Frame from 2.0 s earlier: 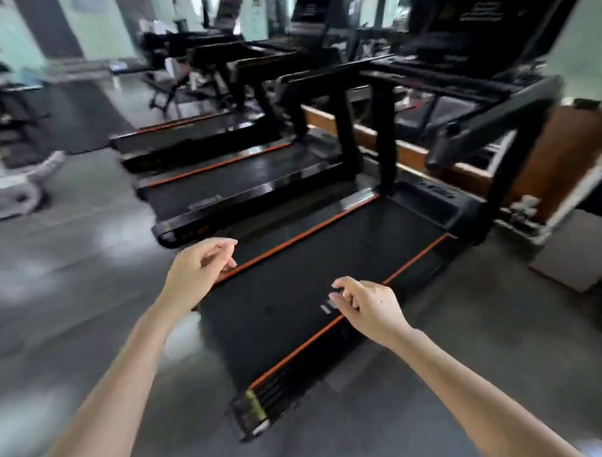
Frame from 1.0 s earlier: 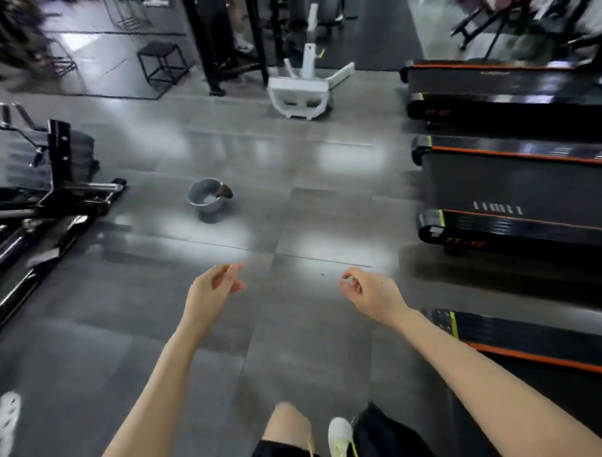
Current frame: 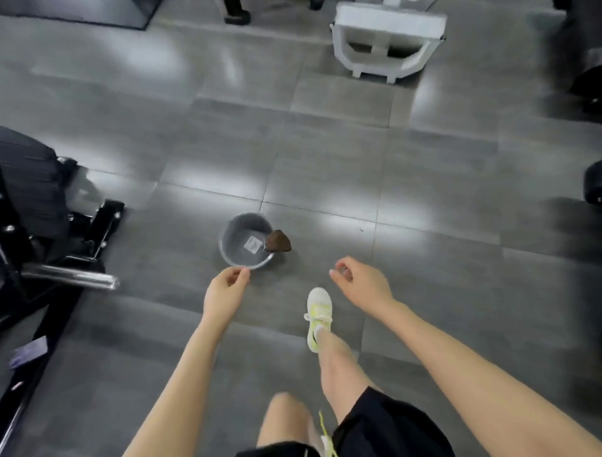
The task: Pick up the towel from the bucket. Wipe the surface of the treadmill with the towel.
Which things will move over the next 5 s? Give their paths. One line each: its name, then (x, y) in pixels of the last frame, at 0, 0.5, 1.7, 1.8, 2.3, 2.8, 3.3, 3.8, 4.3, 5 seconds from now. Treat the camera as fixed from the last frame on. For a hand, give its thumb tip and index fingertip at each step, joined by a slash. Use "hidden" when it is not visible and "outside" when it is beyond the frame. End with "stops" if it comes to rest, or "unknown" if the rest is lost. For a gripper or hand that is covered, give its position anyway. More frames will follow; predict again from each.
small brown towel with gray trim: (277, 242) (277, 242) (314, 219) (332, 228) outside hidden hidden hidden hidden hidden
left hand: (247, 269)/(251, 272) (254, 222)/(254, 224) (310, 216)/(310, 203) (326, 226)/(330, 210) (536, 441)/(537, 450) outside unknown
right hand: (331, 268)/(335, 266) (282, 219)/(290, 220) (322, 216)/(331, 208) (341, 226)/(351, 218) outside unknown

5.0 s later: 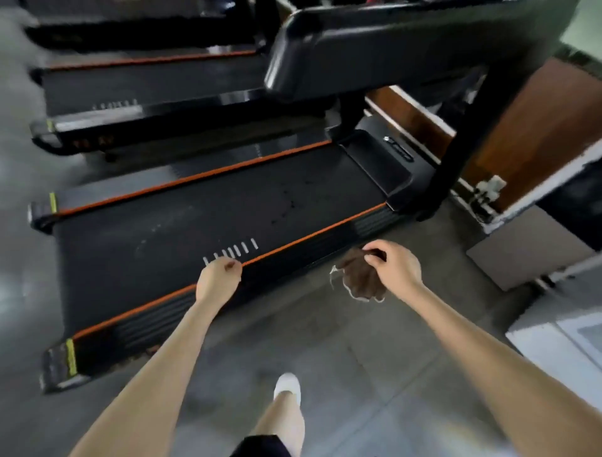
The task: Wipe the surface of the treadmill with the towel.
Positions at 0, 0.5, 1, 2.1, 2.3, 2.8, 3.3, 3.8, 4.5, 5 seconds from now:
small brown towel with gray trim: (360, 275) (354, 221) (348, 213) (348, 202) (358, 198) (371, 194) (368, 189) (369, 183) (352, 187) (360, 176)
left hand: (235, 263)/(238, 278) (265, 241)/(268, 243) (300, 230)/(299, 231) (335, 206)/(332, 201) (337, 206)/(334, 199) (344, 193)/(341, 185) (341, 189)/(338, 181) (342, 189)/(336, 184) (340, 190)/(335, 186) (334, 181)/(326, 178)
right hand: (367, 256)/(362, 249) (354, 206)/(350, 203) (348, 201)/(346, 200) (349, 205)/(346, 199) (361, 201)/(357, 197) (372, 197)/(369, 192) (364, 190)/(364, 185) (365, 182)/(366, 180) (352, 188)/(349, 187) (358, 177)/(357, 176)

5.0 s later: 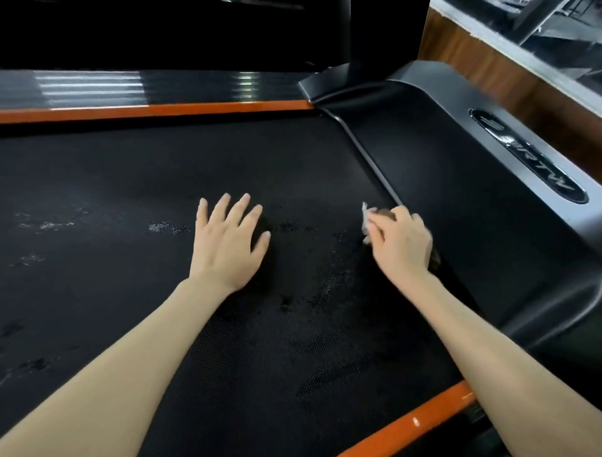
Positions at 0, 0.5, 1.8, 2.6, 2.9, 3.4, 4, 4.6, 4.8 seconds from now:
small brown towel with gray trim: (380, 222) (351, 197) (339, 161) (340, 153) (283, 166) (298, 145) (325, 120) (287, 147) (270, 195)
left hand: (267, 232)/(253, 212) (213, 212)/(199, 201) (235, 210)/(227, 196) (226, 159)/(229, 140) stops
right hand: (371, 223)/(370, 221) (343, 198)/(343, 196) (330, 162)/(331, 159) (334, 145)/(333, 143) (274, 172)/(271, 170) (298, 148)/(291, 138) (325, 122)/(328, 116) (279, 149)/(278, 144) (267, 207)/(261, 200)

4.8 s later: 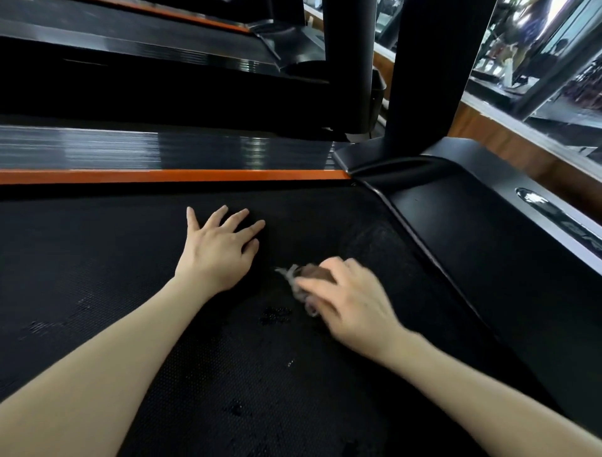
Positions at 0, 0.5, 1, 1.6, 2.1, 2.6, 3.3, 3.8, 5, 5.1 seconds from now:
small brown towel with gray trim: (313, 283) (333, 306) (361, 321) (413, 345) outside outside outside outside (306, 390) (308, 428)
left hand: (257, 236)/(264, 213) (249, 226)/(255, 201) (188, 435)/(189, 383) (188, 429)/(183, 382) (188, 427)/(186, 375) (183, 426)/(184, 374) (186, 426)/(188, 376) (185, 427)/(188, 379) stops
right hand: (311, 299)/(300, 286) (325, 313)/(315, 297) (359, 333)/(347, 316) (412, 354)/(401, 332) outside/(426, 442) outside outside outside (290, 411)/(288, 392) outside/(277, 425)

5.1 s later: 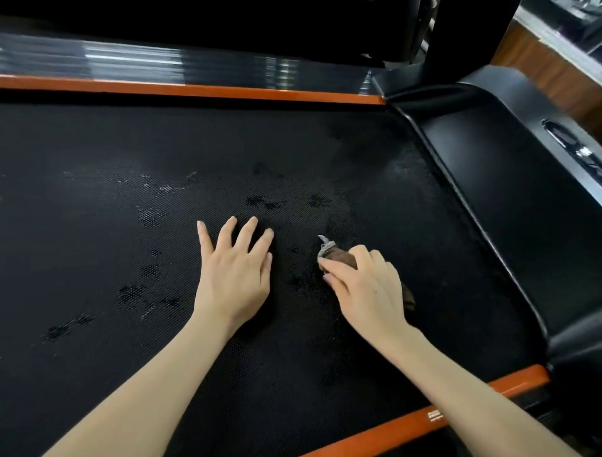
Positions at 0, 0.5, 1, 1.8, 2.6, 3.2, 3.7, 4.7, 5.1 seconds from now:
small brown towel with gray trim: (340, 262) (310, 232) (312, 223) (327, 154) (335, 144) (316, 126) (312, 118) (261, 124) (268, 168)
left hand: (267, 254)/(264, 236) (261, 249)/(259, 236) (258, 215)/(251, 200) (257, 216)/(252, 201) (232, 175)/(228, 161) (230, 181)/(225, 171) (230, 181)/(226, 170) stops
right hand: (326, 274)/(320, 262) (301, 248)/(303, 232) (306, 240)/(305, 218) (316, 158)/(322, 153) (330, 143)/(335, 135) (308, 125)/(314, 121) (309, 113)/(311, 110) (251, 128)/(258, 112) (256, 171)/(265, 163)

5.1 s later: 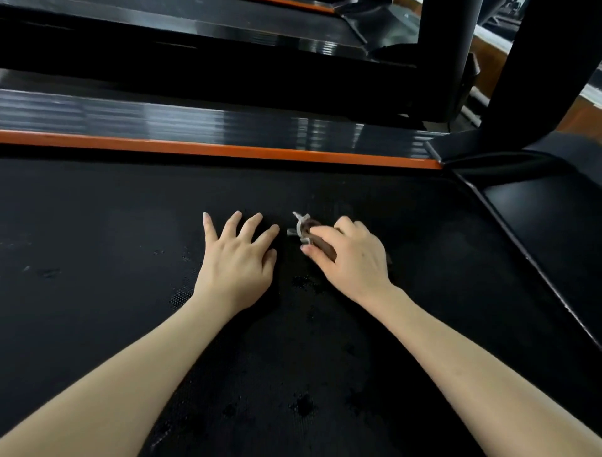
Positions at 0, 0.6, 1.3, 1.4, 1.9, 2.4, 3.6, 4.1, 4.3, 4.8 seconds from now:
small brown towel with gray trim: (318, 238) (372, 287) (410, 326) (409, 326) (372, 431) (364, 451) (285, 397) (274, 388) (268, 396) (290, 317)
left hand: (273, 249)/(271, 232) (273, 244)/(274, 220) (274, 245)/(273, 219) (272, 251)/(270, 222) outside outside outside outside outside (100, 353)/(114, 343)
right hand: (305, 243)/(313, 231) (354, 293)/(367, 275) (397, 332)/(407, 317) (399, 331)/(409, 314) (362, 451)/(367, 414) outside/(361, 432) (262, 412)/(277, 398) (242, 399)/(266, 379) (240, 410)/(265, 380) (269, 319)/(286, 306)

